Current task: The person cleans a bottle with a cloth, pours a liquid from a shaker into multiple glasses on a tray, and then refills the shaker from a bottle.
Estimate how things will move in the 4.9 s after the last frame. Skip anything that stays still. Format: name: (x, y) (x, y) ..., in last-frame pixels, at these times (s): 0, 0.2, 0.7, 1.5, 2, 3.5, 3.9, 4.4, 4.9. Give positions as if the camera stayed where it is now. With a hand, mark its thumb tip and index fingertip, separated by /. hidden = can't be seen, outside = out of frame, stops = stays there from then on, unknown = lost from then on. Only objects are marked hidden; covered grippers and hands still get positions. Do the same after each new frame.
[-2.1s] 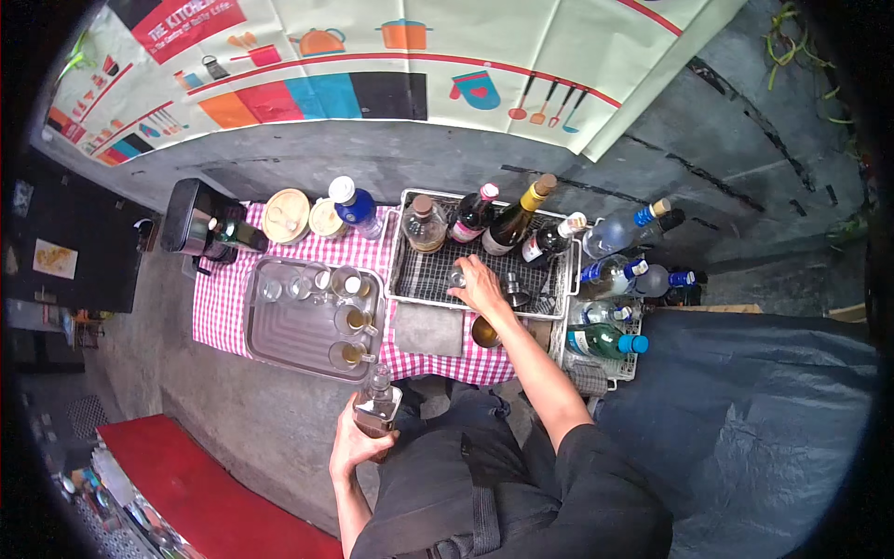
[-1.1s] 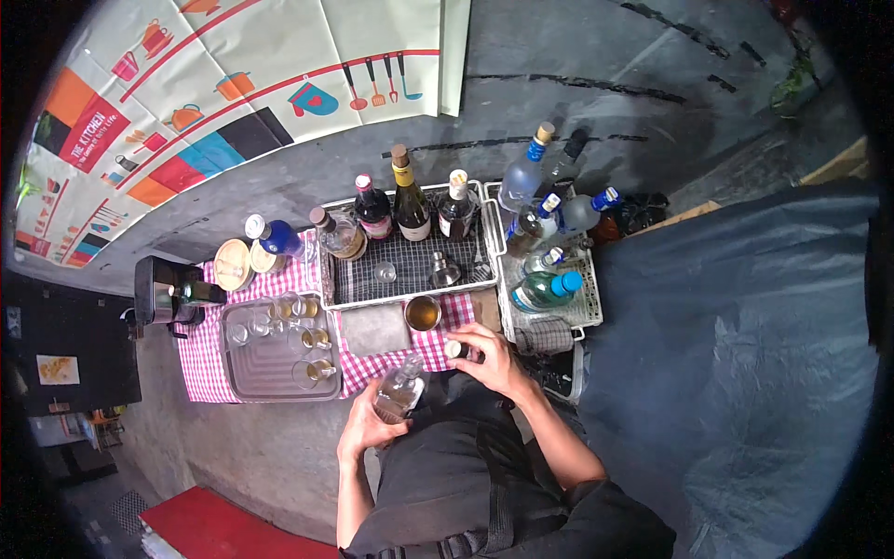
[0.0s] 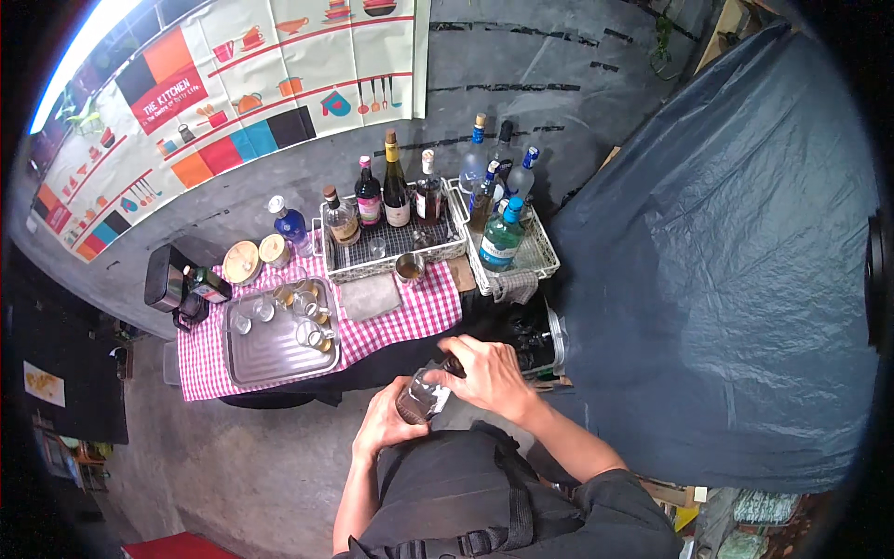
square glass liquor bottle: (423, 395) (437, 401) (444, 409) (391, 402) (376, 407) (357, 396) (367, 397) (431, 422) (399, 424)
dark bottle stopper cap: (453, 365) (468, 376) (471, 377) (408, 374) (378, 372) (361, 377) (377, 378) (387, 388) (400, 400)
folded grey cloth: (370, 296) (370, 296) (370, 296) (370, 296) (370, 296) (391, 323) (431, 336) (463, 381) (431, 387)
left hand: (425, 427)/(416, 389) (440, 432)/(430, 391) (451, 435)/(433, 396) (403, 427)/(382, 391) (388, 431)/(364, 398) (370, 415)/(351, 394) (379, 420)/(362, 394) (440, 443)/(431, 407) (418, 447)/(399, 420)
right hand: (430, 372)/(449, 348) (456, 396)/(458, 370) (457, 392)/(473, 370) (389, 391)/(416, 371) (375, 382)/(378, 367) (408, 324)/(414, 327) (435, 343)/(438, 342) (468, 414)/(460, 384) (449, 379)/(443, 384)

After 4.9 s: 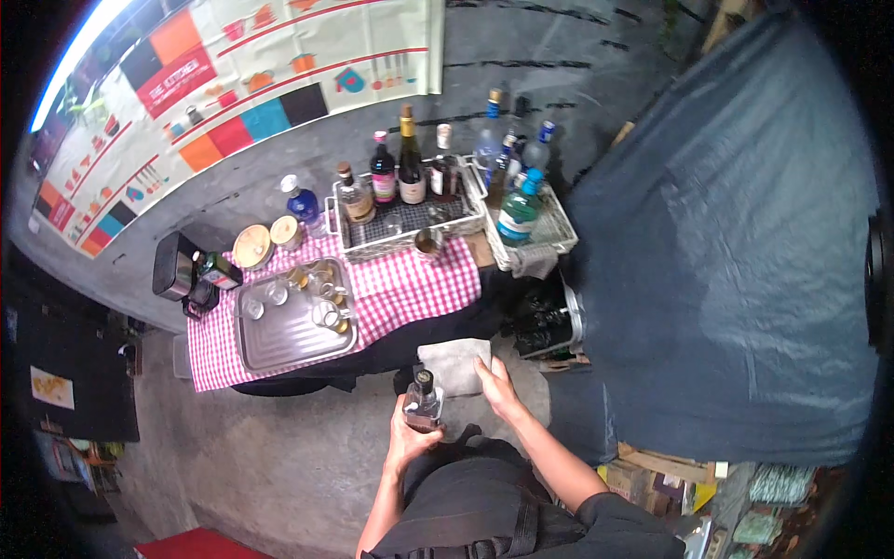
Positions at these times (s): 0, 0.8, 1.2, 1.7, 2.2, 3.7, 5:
square glass liquor bottle: (423, 404) (385, 355) (388, 350) (396, 340) (389, 337) (578, 230) (549, 209)
dark bottle stopper cap: (423, 379) (390, 333) (380, 326) (389, 316) (377, 314) (619, 202) (562, 195)
folded grey cloth: (455, 365) (388, 289) (390, 291) (384, 281) stops
left hand: (443, 428)/(423, 400) (392, 367)/(378, 336) (409, 354)/(386, 333) (418, 343)/(390, 325) (413, 337)/(382, 320) (579, 263)/(571, 212) (500, 304)/(495, 267)
right hand: (474, 356)/(466, 362) (406, 295)/(410, 287) (408, 302)/(417, 296) (448, 247)/(452, 244) (428, 229)/(449, 220) (607, 197)/(607, 192) (554, 200)/(555, 194)

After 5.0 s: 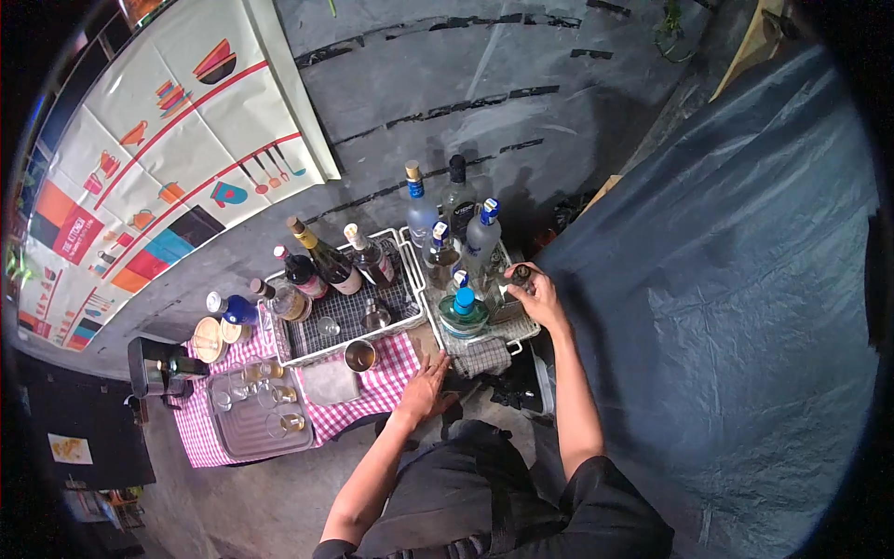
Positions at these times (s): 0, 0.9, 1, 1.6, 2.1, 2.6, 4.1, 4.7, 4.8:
steel cocktail shaker cup: (360, 356) (362, 357) (361, 357) (368, 356) (358, 371) (321, 400) (288, 499) outside outside
steel cocktail shaker lid: (374, 316) (374, 316) (374, 316) (374, 316) (389, 310) (364, 312) (309, 481) (359, 558) outside
left hand: (453, 398)/(447, 357) (401, 379)/(385, 371) (385, 374)/(362, 371) (396, 371)/(350, 348) (383, 381)/(347, 363) (357, 407)/(317, 388) (344, 503)/(322, 454) outside/(372, 528) outside/(368, 534)
right hand: (507, 287)/(510, 277) (514, 289)/(530, 265) (512, 291)/(532, 265) (558, 297)/(563, 284) (374, 309)/(402, 285) (359, 309)/(364, 310) (298, 493)/(301, 466) outside outside

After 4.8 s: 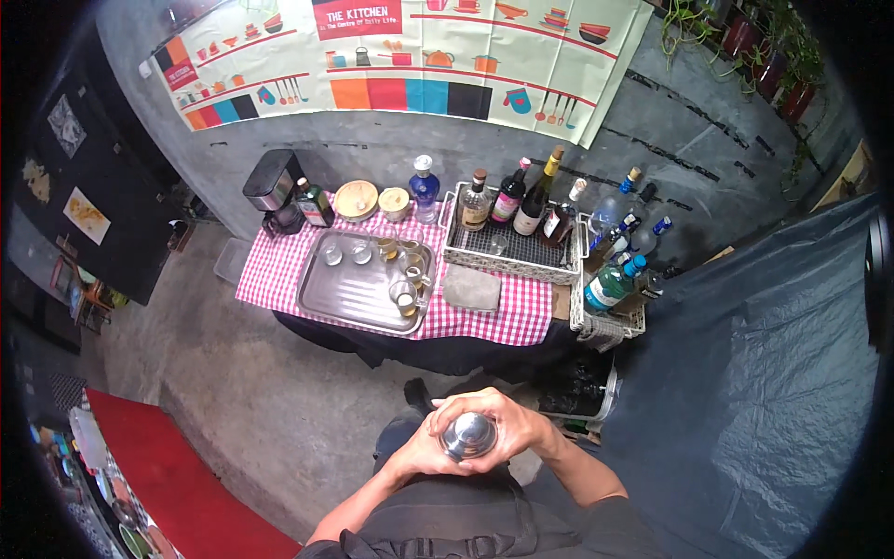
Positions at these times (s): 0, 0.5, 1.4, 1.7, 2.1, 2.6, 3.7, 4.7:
steel cocktail shaker cup: (465, 442) (413, 437) (295, 393) (285, 376) (267, 369) (269, 374) hidden (252, 355)
steel cocktail shaker lid: (469, 433) (428, 436) (302, 389) (292, 371) (276, 367) (277, 373) hidden (267, 347)
left hand: (481, 470)/(480, 414) (437, 451)/(431, 410) (313, 411)/(317, 365) (308, 397)/(310, 355) (291, 394)/(297, 350) (298, 397)/(302, 347) (320, 425)/(325, 380) (258, 382)/(279, 348)
right hand: (466, 469)/(439, 432) (402, 458)/(396, 417) (274, 409)/(274, 357) (259, 392)/(263, 338) (254, 384)/(250, 332) (259, 387)/(247, 347) (288, 418)/(301, 381) (237, 358)/(252, 323)

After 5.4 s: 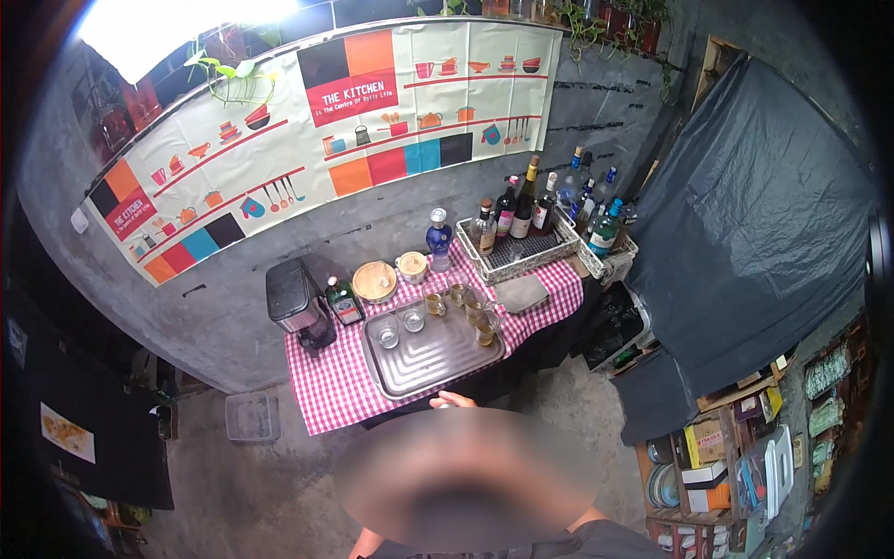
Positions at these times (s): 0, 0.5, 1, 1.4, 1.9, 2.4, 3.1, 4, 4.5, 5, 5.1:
steel cocktail shaker cup: (448, 441) (449, 446) (499, 424) (515, 407) (515, 414) (513, 409) (508, 417) (504, 420) (512, 418) (504, 416) (511, 422)
steel cocktail shaker lid: (456, 438) (460, 452) (503, 406) (523, 388) (517, 413) (516, 392) (509, 398) (513, 418) (510, 400) (516, 405) (515, 418)
left hand: (453, 464)/(446, 420) (468, 468)/(462, 422) (513, 447)/(501, 405) (529, 433)/(514, 395) (529, 430)/(513, 389) (528, 432)/(512, 394) (525, 441)/(511, 405) (515, 442)/(500, 393) (527, 441)/(510, 397) stops
right hand: (437, 451)/(442, 403) (455, 462)/(461, 418) (503, 428)/(503, 387) (521, 416)/(518, 376) (520, 428)/(514, 385) (516, 415)/(511, 378) (512, 421)/(503, 383) (515, 434)/(515, 386) (509, 426)/(508, 382) (515, 430)/(516, 381) (513, 438)/(514, 388)

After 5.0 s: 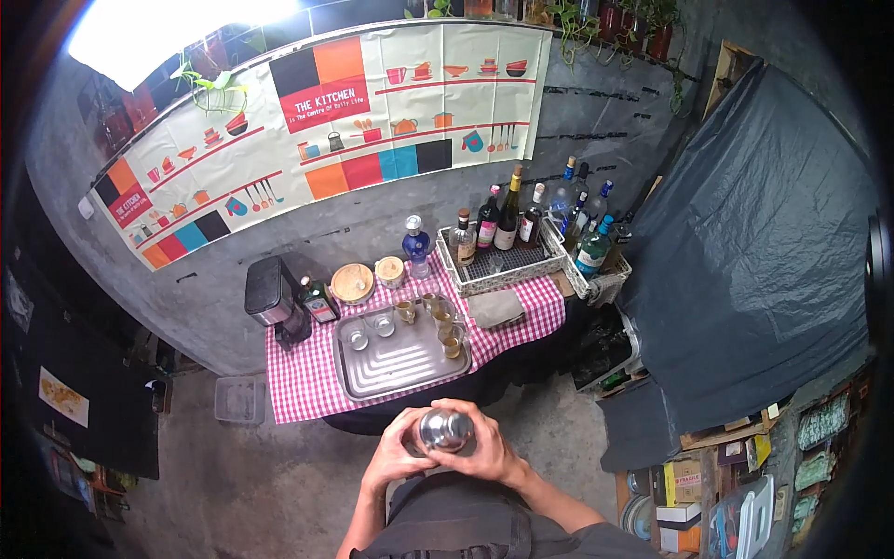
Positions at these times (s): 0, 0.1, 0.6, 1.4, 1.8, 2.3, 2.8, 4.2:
steel cocktail shaker cup: (430, 437) (434, 446) (432, 444) (428, 442) (408, 445) (384, 461) hidden (443, 433)
steel cocktail shaker lid: (444, 429) (439, 442) (439, 435) (439, 426) (423, 441) (382, 456) hidden (454, 416)
left hand: (445, 462)/(438, 415) (449, 466)/(441, 414) (449, 468)/(445, 425) (442, 468)/(439, 423) (424, 467)/(418, 420) (395, 480)/(401, 436) (381, 481)/(386, 434) (458, 459)/(452, 417)
right hand: (431, 455)/(441, 406) (428, 462)/(434, 413) (426, 453)/(435, 405) (423, 455)/(433, 404) (405, 465)/(418, 415) (372, 470)/(381, 424) (362, 468)/(380, 424) (442, 450)/(446, 401)

